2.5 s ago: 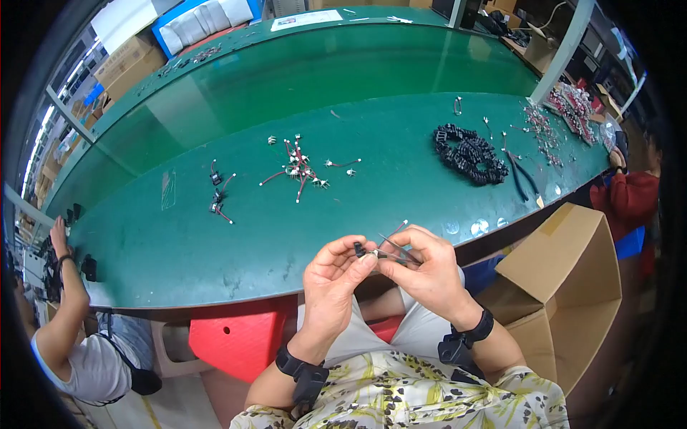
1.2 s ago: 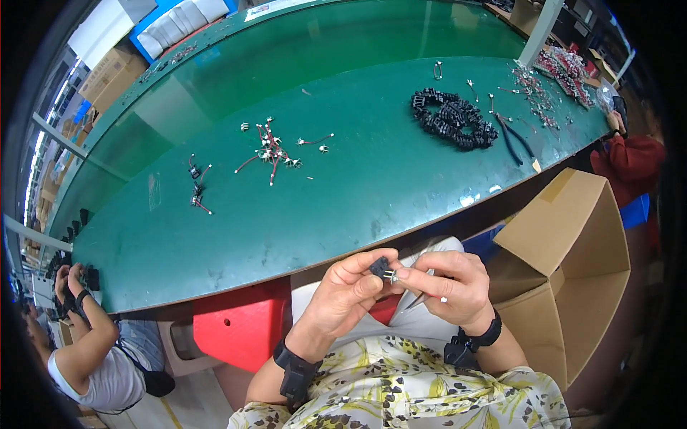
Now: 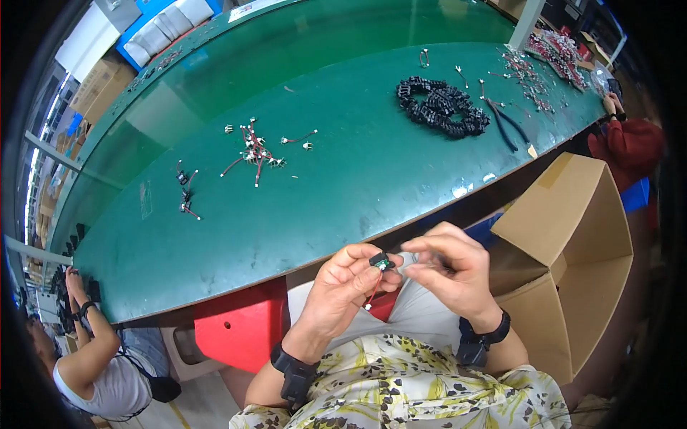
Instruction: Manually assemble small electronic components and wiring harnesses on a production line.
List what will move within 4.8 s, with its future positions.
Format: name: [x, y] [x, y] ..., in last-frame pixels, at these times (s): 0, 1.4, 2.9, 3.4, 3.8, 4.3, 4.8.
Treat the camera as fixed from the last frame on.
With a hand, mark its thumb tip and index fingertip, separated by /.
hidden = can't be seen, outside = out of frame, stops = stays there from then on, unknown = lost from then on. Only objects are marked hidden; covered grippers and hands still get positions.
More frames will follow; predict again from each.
metal tweezers: [421, 264] [400, 279] [406, 272] [371, 266] [427, 195] [470, 132] [484, 135]
black plastic housing: [380, 261] [379, 271] [375, 268] [314, 251] [181, 205] stops
small connector board with red wire: [381, 267] [382, 276] [379, 270] [284, 247] [226, 229] [179, 212] [179, 212]
left hand: [371, 269]/[381, 247] [382, 284]/[381, 263] [379, 281]/[371, 258] [312, 258]/[308, 244] [229, 236]/[214, 213] [280, 232]/[272, 220] [275, 237]/[270, 224]
right hand: [410, 268]/[410, 243] [405, 284]/[404, 268] [396, 277]/[390, 264] [373, 272]/[370, 262] [455, 195]/[462, 182] [465, 144]/[462, 120] [471, 148]/[475, 115]

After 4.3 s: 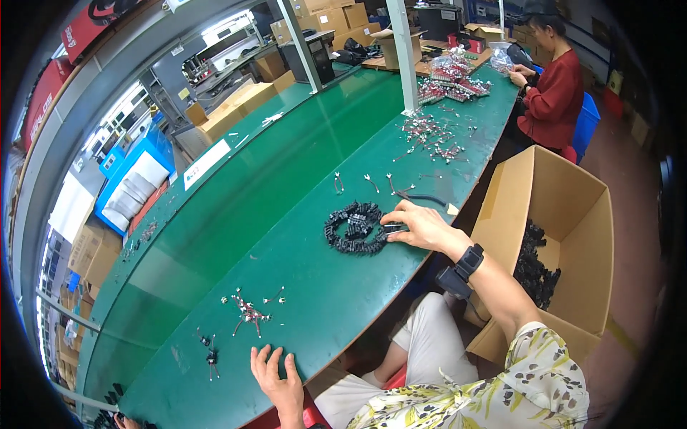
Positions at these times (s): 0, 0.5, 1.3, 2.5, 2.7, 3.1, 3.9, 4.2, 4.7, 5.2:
metal tweezers: [395, 228] [404, 228] [405, 240] [329, 346] [327, 354] [320, 356] [329, 374] [333, 374] [302, 348] [306, 308]
black plastic housing: hidden hidden [378, 260] [317, 353] [314, 358] [308, 369] [312, 372] [317, 375] [294, 357] [288, 349]
left hand: [289, 360]/[280, 353] [287, 364]/[280, 357] [286, 360]/[281, 353] [304, 362]/[306, 345] [302, 366]/[300, 350] [294, 375]/[294, 356] [304, 379]/[306, 361] [309, 381]/[312, 362] [292, 370]/[285, 357] outside
right hand: [395, 241]/[385, 222] [396, 245]/[392, 214] [382, 264]/[376, 243] [316, 362]/[300, 350] [313, 362]/[297, 356] [309, 373]/[296, 367] [313, 378]/[303, 374] [321, 383]/[309, 377] [301, 366]/[282, 353] [296, 319]/[296, 315]

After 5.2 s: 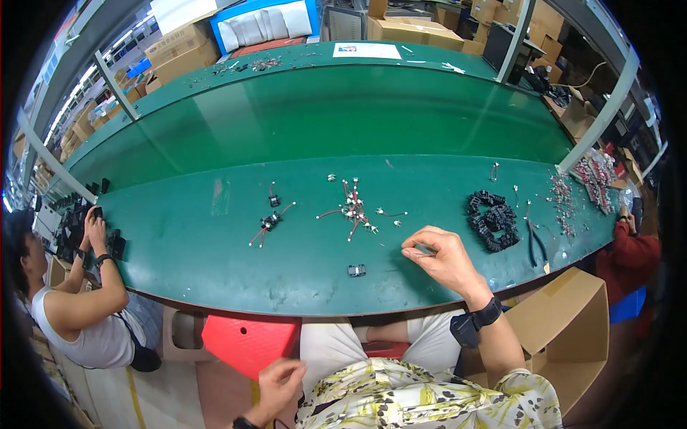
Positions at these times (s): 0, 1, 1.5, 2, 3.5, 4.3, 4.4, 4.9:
metal tweezers: [423, 250] [410, 283] [409, 285] [408, 284] [413, 284] [411, 290] stops
left hand: [302, 370]/[302, 365] [289, 347]/[290, 346] [286, 347]/[289, 345] [286, 339]/[290, 338] [288, 376]/[296, 379] [266, 381]/[278, 385] [265, 379]/[277, 383] [259, 359]/[273, 363]
right hand: [406, 253]/[407, 248] [399, 286]/[397, 280] stops

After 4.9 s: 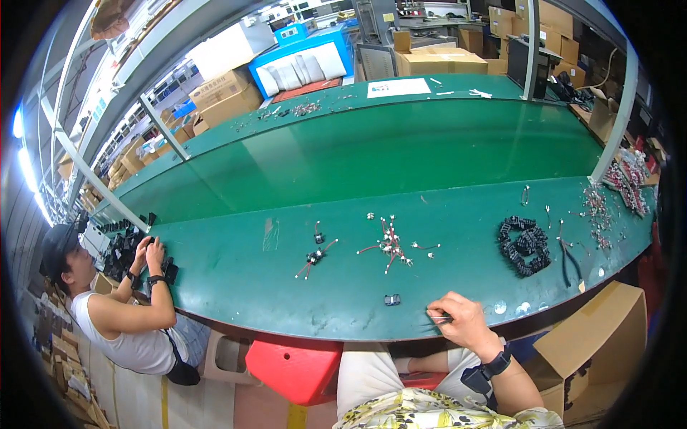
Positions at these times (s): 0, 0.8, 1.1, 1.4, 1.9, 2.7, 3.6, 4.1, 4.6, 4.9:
metal tweezers: [441, 320] [450, 316] [453, 276] [432, 245] [432, 264] [457, 348] [459, 357] [450, 356] [435, 365] [436, 359]
black plastic housing: [396, 299] [396, 299] [396, 299] [396, 299] [391, 297] [421, 334] [423, 339] [429, 341] [423, 344] [422, 339]
small connector board with red wire: [416, 246] [416, 246] [416, 246] [416, 243] [409, 262] [437, 334] [433, 338] [434, 339] [428, 344] [426, 338]
left hand: [298, 381]/[311, 386] [282, 374]/[301, 380] [322, 369]/[331, 379] [375, 326]/[372, 311] [394, 307]/[391, 292] [408, 335]/[425, 321] [414, 343]/[428, 326] [423, 350]/[431, 330] [414, 346]/[430, 336] [420, 345]/[427, 330]
right hand: [434, 312]/[433, 309] [441, 313]/[442, 310] [440, 277]/[441, 273] [428, 248]/[431, 241] [422, 266]/[423, 262] [441, 340]/[443, 332] [445, 346]/[445, 337] [447, 347]/[444, 337] [440, 352]/[438, 343] [438, 350]/[436, 340]

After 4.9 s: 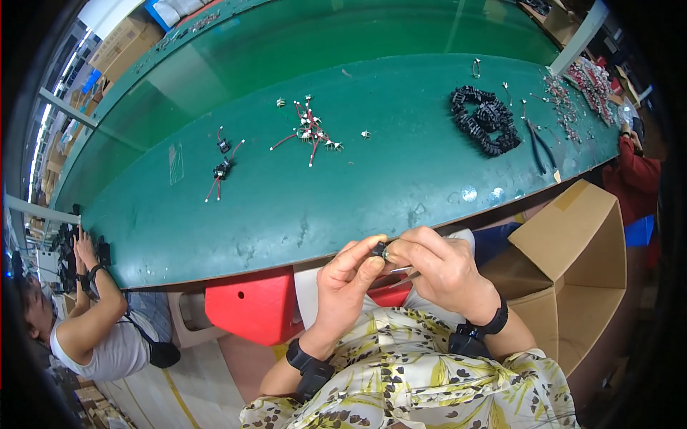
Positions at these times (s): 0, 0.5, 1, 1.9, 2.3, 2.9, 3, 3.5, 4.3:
metal tweezers: [405, 276] [375, 268] [401, 252] [437, 286] [442, 268] [424, 274] [422, 274] [412, 274] [417, 266]
black plastic housing: [379, 250] hidden hidden [416, 274] [392, 272] [398, 268] [397, 267] [398, 267] [392, 266]
small connector board with red wire: [385, 253] hidden hidden hidden [393, 277] [402, 273] [402, 272] [402, 273] [395, 271]
left hand: [379, 259]/[384, 236] [350, 254]/[360, 239] [361, 248]/[376, 235] [394, 269]/[409, 259] [386, 280]/[390, 255] [382, 275]/[394, 254] [381, 273]/[394, 254] [388, 277]/[395, 253] [383, 276]/[388, 253]
right hand: [404, 262]/[399, 251] [384, 268]/[387, 257] [393, 266]/[395, 242] [422, 285]/[416, 262] [435, 283]/[440, 253] [424, 280]/[422, 269] [423, 280]/[421, 270] [425, 280]/[420, 270] [424, 269]/[423, 256]

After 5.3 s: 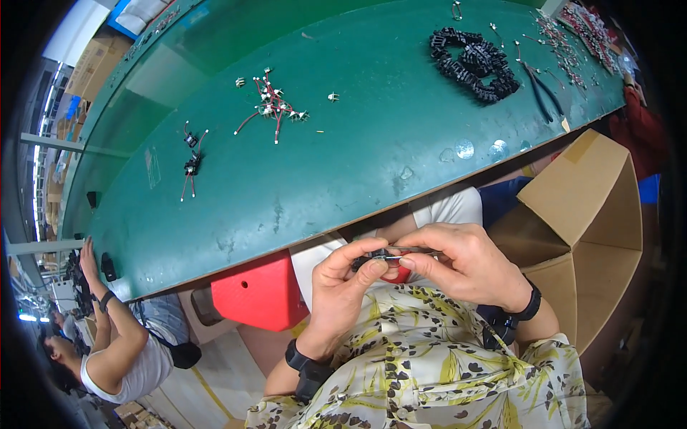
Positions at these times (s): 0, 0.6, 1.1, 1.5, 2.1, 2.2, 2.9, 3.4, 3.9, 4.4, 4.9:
metal tweezers: [408, 257] [400, 243] [404, 244] [402, 249] [391, 234] [399, 232] [499, 88] [346, 98] [336, 107] [381, 99] [399, 104]
black plastic housing: [378, 254] [376, 243] [371, 241] [378, 246] [371, 232] [371, 224] [159, 186] stops
small connector board with red wire: [381, 258] [380, 246] [373, 242] [380, 249] [372, 235] [365, 225] [160, 191] stops
black plastic housing: [360, 263] [357, 255] [341, 260] hidden hidden hidden [377, 220] [333, 201] [325, 208] [354, 173] [346, 159]
small connector board with red wire: hidden hidden hidden hidden hidden hidden hidden hidden [319, 119] [367, 123] [381, 131]
left hand: [379, 265]/[379, 239] [384, 256]/[382, 230] [374, 258]/[368, 229] [375, 262]/[365, 237] [372, 246]/[365, 228] [355, 235]/[347, 218] [373, 228]/[381, 195] [330, 206]/[334, 181] [322, 213]/[321, 198] [358, 174]/[361, 156] [352, 156]/[350, 139]
right hand: [410, 262]/[405, 249] [401, 247]/[399, 238] [396, 253]/[392, 231] [392, 258]/[387, 241] [388, 241]/[387, 228] [391, 240]/[392, 223] [488, 92]/[491, 83] [338, 108]/[345, 99] [338, 113]/[344, 109] [377, 119]/[372, 120] [391, 122]/[382, 125]

